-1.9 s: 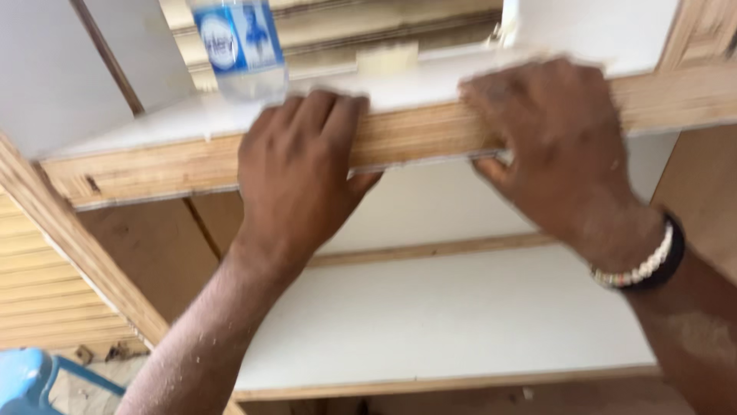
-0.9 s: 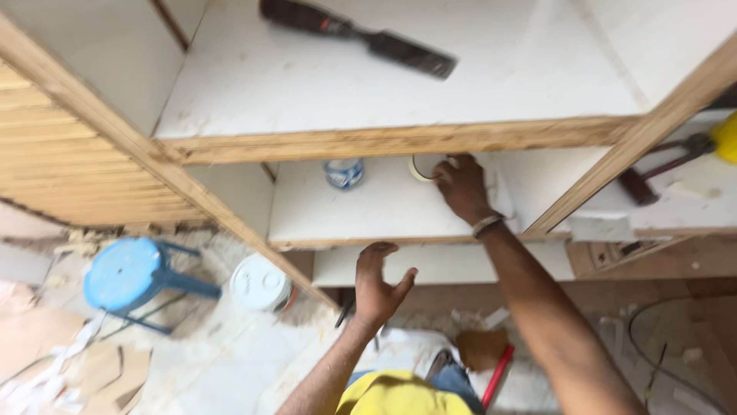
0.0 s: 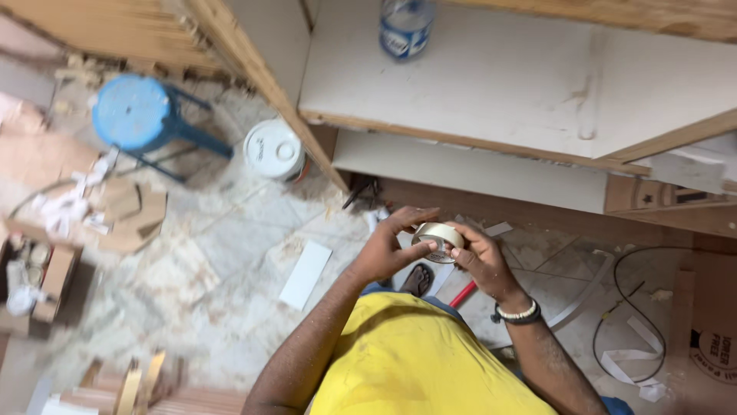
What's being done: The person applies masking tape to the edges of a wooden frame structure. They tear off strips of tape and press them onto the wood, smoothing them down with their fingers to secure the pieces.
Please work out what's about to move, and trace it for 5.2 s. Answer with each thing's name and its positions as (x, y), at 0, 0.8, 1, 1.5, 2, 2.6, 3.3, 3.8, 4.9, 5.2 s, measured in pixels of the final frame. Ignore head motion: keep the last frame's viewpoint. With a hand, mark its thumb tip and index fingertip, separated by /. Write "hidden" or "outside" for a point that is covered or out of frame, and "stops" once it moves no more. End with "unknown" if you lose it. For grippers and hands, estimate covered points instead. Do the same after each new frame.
masking tape roll: (438, 242) (394, 294) (380, 295) (379, 266) (397, 263) (377, 244) (396, 185) (371, 134) (488, 279) (512, 310)
strip of masking tape: hidden hidden hidden hidden hidden hidden (386, 194) (382, 167) (351, 149) (384, 130)
left hand: (431, 244)/(433, 210) (375, 280)/(381, 268) (364, 283)/(366, 279) (371, 282)/(362, 270) (380, 269)/(376, 269) (360, 235)/(364, 238) (390, 183)/(405, 181) (394, 150)/(400, 137) (368, 116)/(355, 133) (417, 154)/(403, 170)
right hand: (453, 251)/(445, 228) (394, 275)/(386, 247) (376, 275)/(366, 254) (375, 258)/(365, 241) (391, 252)/(379, 245) (391, 239)/(384, 213) (393, 222)/(381, 185) (367, 173)/(371, 157) (406, 152)/(410, 158) (497, 317)/(518, 282)

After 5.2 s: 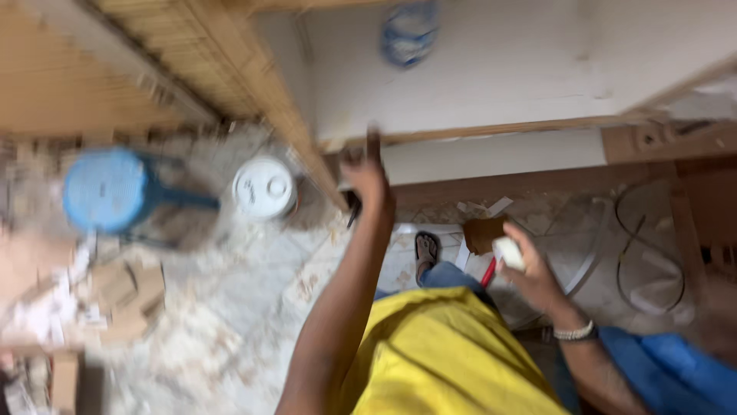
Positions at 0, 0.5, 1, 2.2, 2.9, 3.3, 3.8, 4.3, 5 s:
masking tape roll: (508, 254) (547, 255) hidden outside outside outside outside outside outside
left hand: (375, 134)/(366, 155) (535, 245)/(534, 241) (658, 192)/(655, 190) outside outside (730, 126)/(732, 122) outside outside outside
right hand: (497, 265)/(506, 227) (540, 270)/(540, 221) (697, 204)/(679, 202) outside outside outside outside outside outside

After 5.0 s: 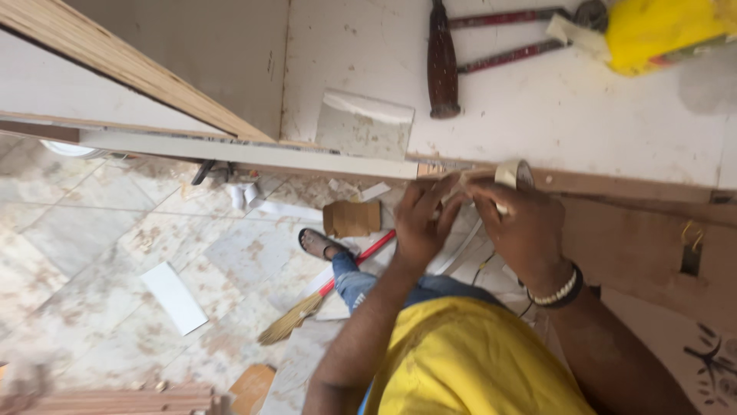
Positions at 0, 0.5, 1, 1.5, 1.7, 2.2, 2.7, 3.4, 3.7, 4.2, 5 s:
masking tape roll: (514, 182) (547, 165) (441, 212) (448, 197) (445, 187) (467, 238) (460, 245) (428, 263) (431, 255) (434, 244) (386, 194)
strip of masking tape: (461, 183) (504, 194) (501, 182) (498, 175) (496, 172) (466, 183) (436, 193) stops
strip of masking tape: hidden hidden hidden hidden hidden hidden hidden hidden (419, 230) (333, 231) (301, 247)
left hand: (459, 199)/(453, 179) (460, 162)/(461, 155) (458, 152)/(455, 148) (477, 153)/(463, 150) (484, 133)/(470, 118) (477, 190)/(484, 141) (362, 152)/(371, 152) (424, 252)/(422, 244) (398, 230)/(395, 228) (293, 243)/(286, 242) (278, 255)/(274, 244)
right hand: (473, 195)/(471, 183) (495, 177)/(493, 167) (438, 193)/(431, 173) (476, 157)/(447, 153) (485, 141)/(448, 138) (483, 210)/(462, 206) (472, 223)/(455, 219) (426, 275)/(424, 218) (433, 244)/(422, 227) (435, 220)/(429, 207) (344, 200)/(351, 163)

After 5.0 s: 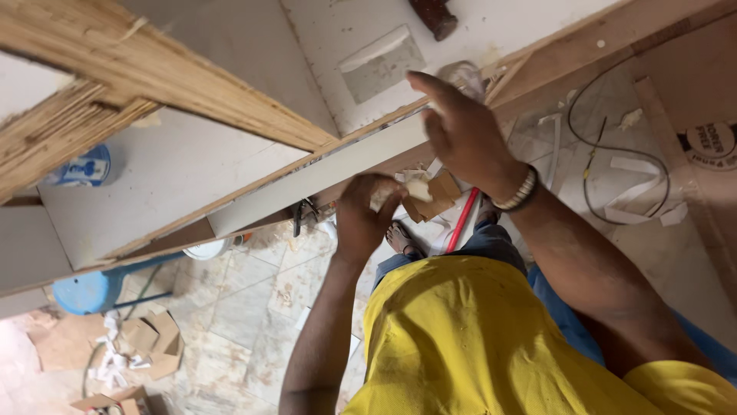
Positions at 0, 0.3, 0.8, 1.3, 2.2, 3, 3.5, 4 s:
masking tape roll: (461, 83) (485, 171) (427, 151) (430, 153) (454, 158) (467, 131) (480, 124) (471, 178)
strip of masking tape: (415, 187) (436, 127) hidden hidden (455, 112) (447, 108) stops
left hand: (402, 193)/(394, 184) (445, 133)/(440, 132) (451, 122)/(446, 118) (448, 117)/(450, 110) (453, 99)/(442, 76) (430, 132)/(440, 91) (436, 160)/(422, 132) (458, 173)/(433, 136)
right hand: (429, 113)/(419, 77) (471, 151)/(469, 131) (425, 124)/(417, 122) (427, 124)/(421, 112) (451, 137)/(445, 131) (486, 99)/(467, 104) (503, 106)/(482, 93) (477, 167)/(459, 147)

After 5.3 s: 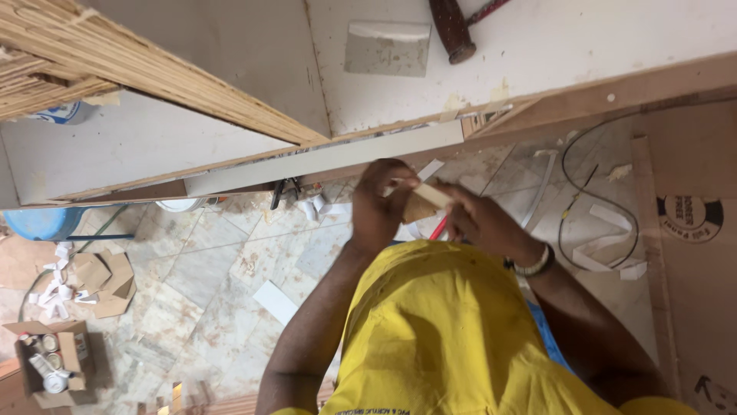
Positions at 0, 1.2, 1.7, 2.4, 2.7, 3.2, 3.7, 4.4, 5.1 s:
masking tape roll: hidden (474, 172) (409, 156) (413, 153) (403, 154) hidden hidden (400, 160) (392, 171)
strip of masking tape: (432, 194) (364, 204) (387, 154) (388, 170) (382, 162) hidden hidden (396, 145) (389, 152)
left hand: (409, 177)/(407, 174) (385, 174)/(369, 157) (392, 148)/(384, 140) (386, 145)/(380, 137) (387, 143)/(382, 134) (395, 144)/(389, 138) (395, 145)/(388, 144) (395, 140)/(390, 134) (385, 125)/(387, 124)
right hand: (448, 209)/(434, 180) (481, 152)/(470, 142) (397, 156)/(395, 144) (430, 131)/(411, 132) (420, 143)/(397, 138) (396, 143)/(394, 140) (397, 137)/(396, 136) (395, 151)/(389, 144) (396, 165)/(390, 146)

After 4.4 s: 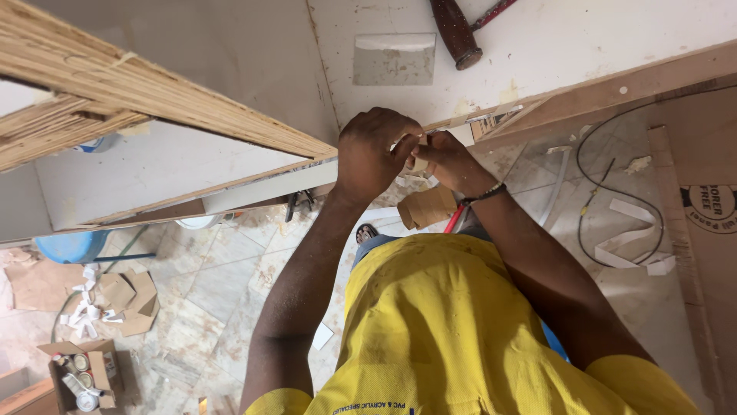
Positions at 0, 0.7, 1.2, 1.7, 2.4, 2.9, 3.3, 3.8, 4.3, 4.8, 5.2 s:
masking tape roll: (419, 159) (412, 170) (411, 173) (422, 190) (428, 154) (470, 166) (489, 154) (456, 188) (431, 215) (433, 203) (440, 193)
strip of masking tape: (421, 139) (415, 147) (407, 141) (406, 127) stops
left hand: (417, 138)/(413, 131) (407, 124)/(408, 123) (406, 117)/(405, 118) (408, 107)/(403, 93) (411, 154)/(415, 116) (405, 193)/(409, 177) (366, 176)/(361, 160) (415, 198)/(409, 170) (422, 191)/(418, 187) (406, 189)/(404, 187) (415, 203)/(413, 199)
right hand: (414, 150)/(407, 144) (416, 163)/(409, 146) (415, 170)/(410, 158) (424, 190)/(412, 165) (420, 168)/(412, 157) (489, 171)/(485, 134) (504, 155)/(508, 122) (441, 204)/(448, 150) (426, 235)/(428, 178) (435, 201)/(424, 185) (452, 167)/(440, 174)

